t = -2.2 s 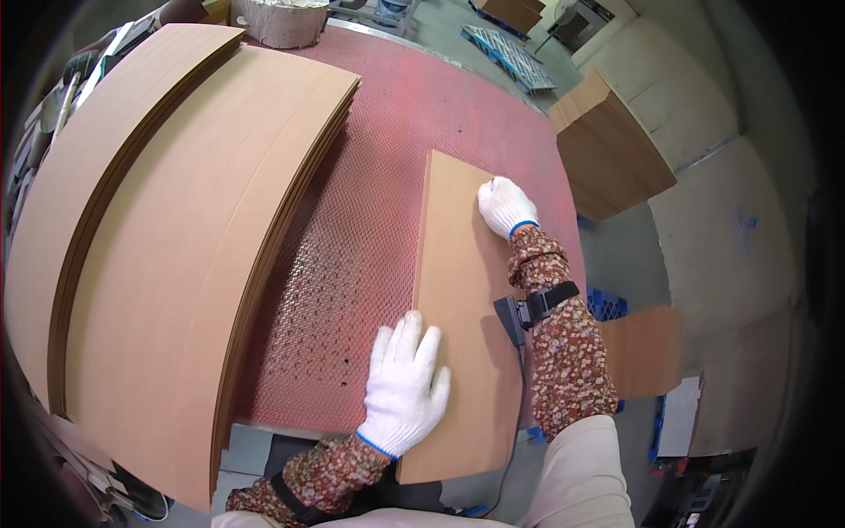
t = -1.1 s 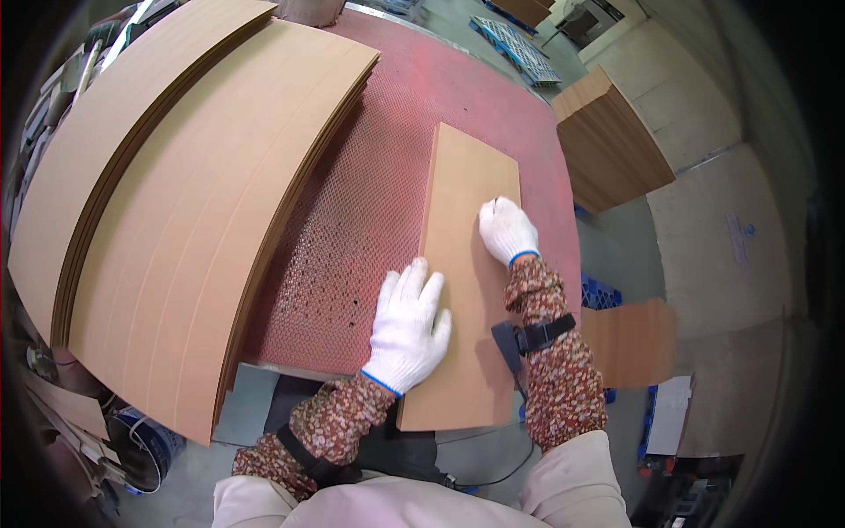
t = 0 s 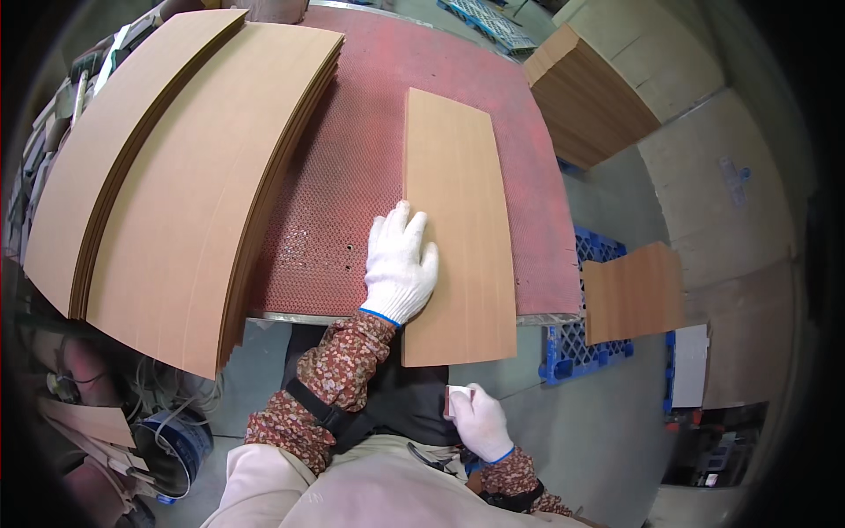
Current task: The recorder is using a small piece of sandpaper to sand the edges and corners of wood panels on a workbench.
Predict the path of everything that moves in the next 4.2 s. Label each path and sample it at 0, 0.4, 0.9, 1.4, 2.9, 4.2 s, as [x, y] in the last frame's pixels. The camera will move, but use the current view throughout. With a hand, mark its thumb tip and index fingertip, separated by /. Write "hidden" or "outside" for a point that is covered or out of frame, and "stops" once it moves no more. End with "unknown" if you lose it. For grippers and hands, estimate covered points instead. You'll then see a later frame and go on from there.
small folded sandpaper: [454, 401] [490, 380] [485, 368] [473, 361] [467, 111] [494, 266]
left hand: [424, 245]/[418, 215] [424, 245]/[418, 216] [430, 246]/[424, 215] [432, 245]/[424, 213] [463, 316]/[456, 272] [462, 252]/[453, 221]
right hand: [457, 392]/[454, 396] [500, 367]/[476, 360] [482, 364]/[489, 371] [465, 362]/[478, 374] [460, 119]/[466, 123] [489, 275]/[496, 278]

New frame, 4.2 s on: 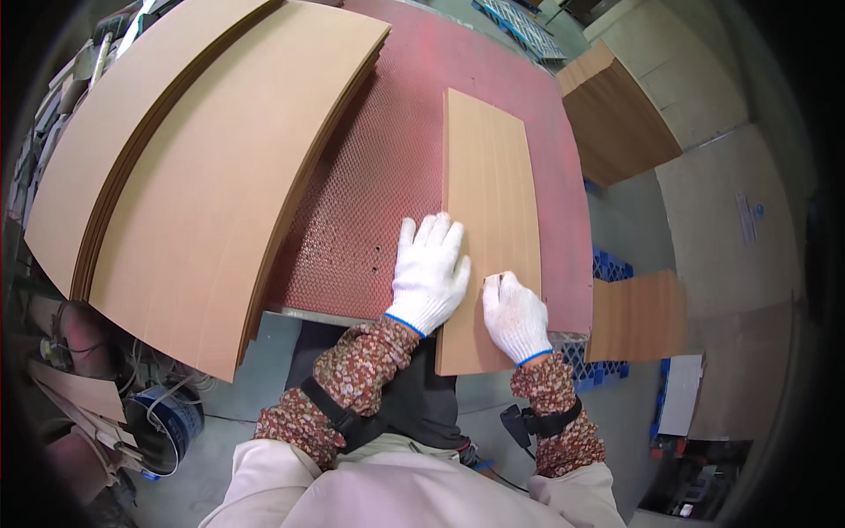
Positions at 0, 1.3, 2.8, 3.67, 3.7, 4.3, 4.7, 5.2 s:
small folded sandpaper: [494, 279] [467, 373] [467, 102] [472, 167] [472, 170] [446, 333] [456, 359] [521, 347]
left hand: [462, 260]/[456, 228] [451, 256]/[450, 238] [424, 362]/[425, 322] [433, 273]/[434, 246] [432, 263]/[433, 238] [424, 237]/[424, 216] [428, 245]/[429, 230] [431, 341]/[428, 317]
right hand: [488, 287]/[495, 291] [462, 373]/[473, 384] [455, 119]/[465, 122] [460, 171]/[468, 180] [460, 172]/[468, 183] [438, 337]/[448, 344] [450, 359]/[459, 372] [520, 347]/[523, 348]

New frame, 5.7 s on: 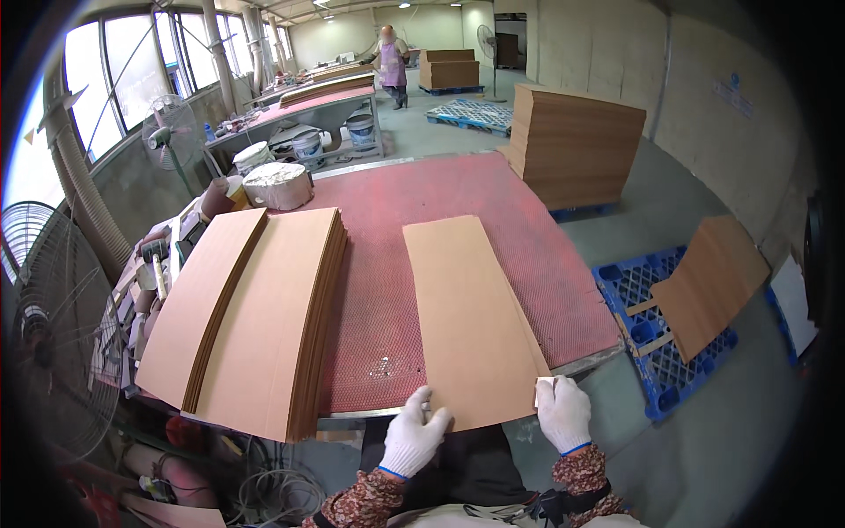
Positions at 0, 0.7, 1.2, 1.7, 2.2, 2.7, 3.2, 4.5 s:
small folded sandpaper: [543, 388] [467, 409] [358, 426] [299, 411] [325, 408] [488, 410] [547, 398] [490, 253]
thin light-brown wood panel: [469, 317] [385, 320] [296, 326] [274, 318] [284, 319] stops
left hand: [443, 411]/[427, 392] [312, 403]/[324, 385] [240, 429]/[226, 416] [236, 413]/[231, 402] [235, 413]/[231, 399] [409, 380]/[410, 362] [444, 330]/[435, 319] [461, 343]/[441, 316]
right hand: [541, 383]/[548, 391] [464, 400]/[464, 381] [348, 416]/[348, 393] [291, 407]/[294, 398] [316, 404]/[327, 406] [482, 404]/[490, 412] [544, 398]/[552, 406] [487, 258]/[499, 259]

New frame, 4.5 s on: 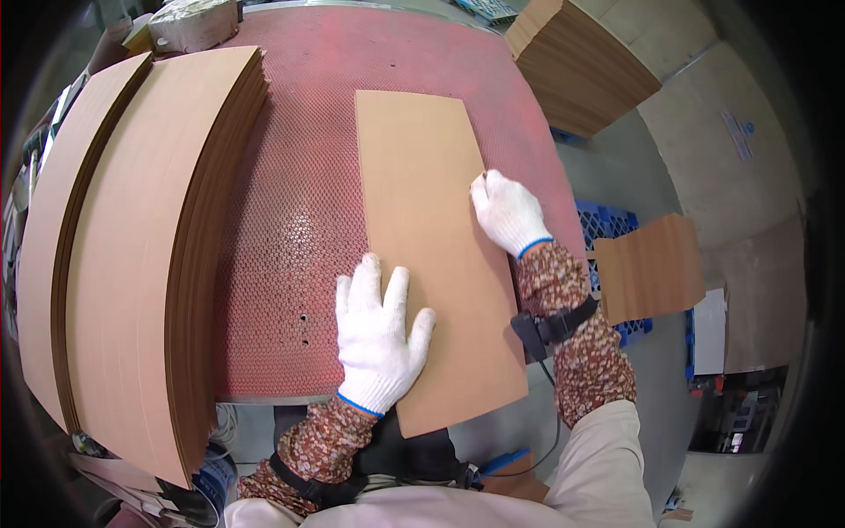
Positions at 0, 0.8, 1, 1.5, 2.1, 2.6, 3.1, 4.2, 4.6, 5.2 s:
small folded sandpaper: [482, 178] [487, 97] [471, 104] [477, 204] [507, 371] [498, 411] [485, 400] [456, 119] [475, 101] [459, 173]
left hand: [423, 318]/[400, 271] [473, 365]/[455, 318] [462, 355]/[443, 309] [407, 320]/[384, 279] [408, 306]/[390, 269] [405, 300]/[386, 265] [406, 306]/[386, 268] [435, 360]/[412, 314] [463, 385]/[444, 341] [410, 317]/[388, 276]
right hand: [477, 185]/[490, 190] [476, 106]/[482, 107] [467, 109]/[472, 114] [469, 205]/[480, 213] [500, 377]/[512, 378] [490, 417]/[503, 420] [478, 403]/[490, 408] [448, 121]/[457, 126] [467, 113]/[475, 116] [449, 175]/[461, 185]

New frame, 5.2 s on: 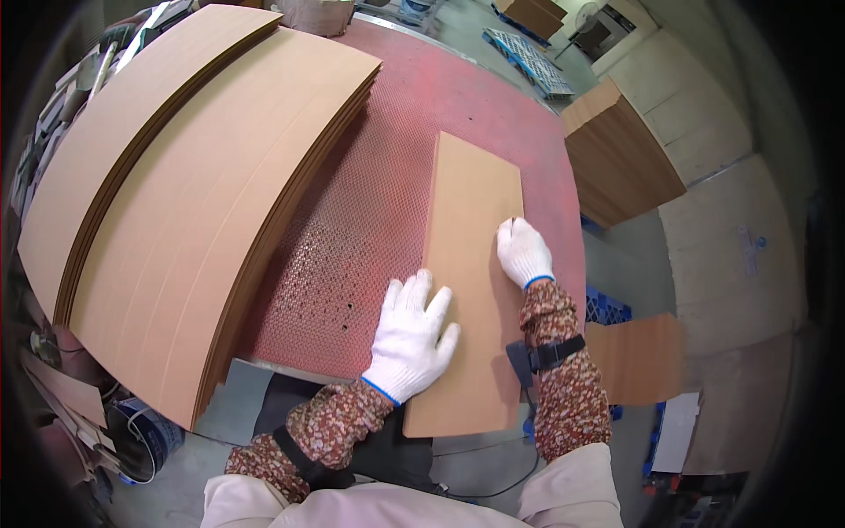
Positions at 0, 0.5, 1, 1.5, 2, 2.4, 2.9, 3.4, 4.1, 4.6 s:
small folded sandpaper: [511, 223] [519, 341] [471, 452] [480, 432] [492, 378] [493, 242] [499, 171] [500, 162] [494, 237] [490, 382]
left hand: [451, 329]/[444, 290] [463, 301]/[455, 264] [441, 326]/[434, 291] [453, 320]/[446, 286] [457, 326]/[450, 291] [446, 318]/[440, 280] [447, 361]/[443, 315] [452, 400]/[448, 357] [447, 323]/[439, 284] [454, 328]/[447, 293]
right hand: [504, 222]/[509, 234] [513, 346]/[518, 348] [466, 456]/[473, 456] [473, 435]/[482, 440] [484, 384]/[486, 383] [486, 245]/[491, 252] [489, 178]/[495, 180] [493, 179]/[496, 178] [483, 238]/[489, 248] [482, 386]/[488, 390]

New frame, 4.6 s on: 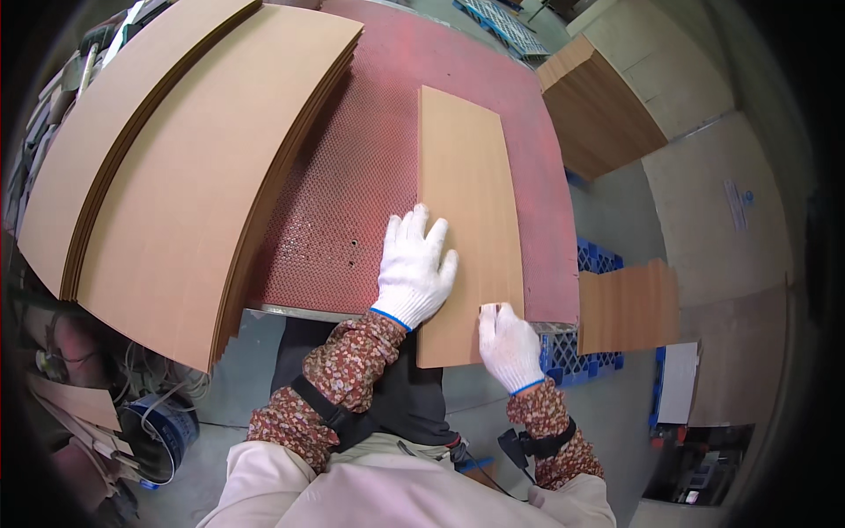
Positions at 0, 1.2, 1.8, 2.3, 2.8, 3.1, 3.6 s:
small folded sandpaper: [491, 309] [474, 357] [479, 169] [482, 117] [473, 98] [487, 110] [482, 200]
left hand: [449, 254]/[438, 220] [436, 238]/[435, 210] [448, 229]/[448, 195] [458, 290]/[459, 249] [464, 321]/[468, 280] [468, 298]/[474, 257] [447, 259]/[446, 226]
right hand: [483, 313]/[490, 319] [464, 361]/[474, 366] [471, 173]/[477, 183] [476, 121]/[479, 129] [464, 111]/[469, 113] [478, 120]/[482, 123] [471, 205]/[480, 214]

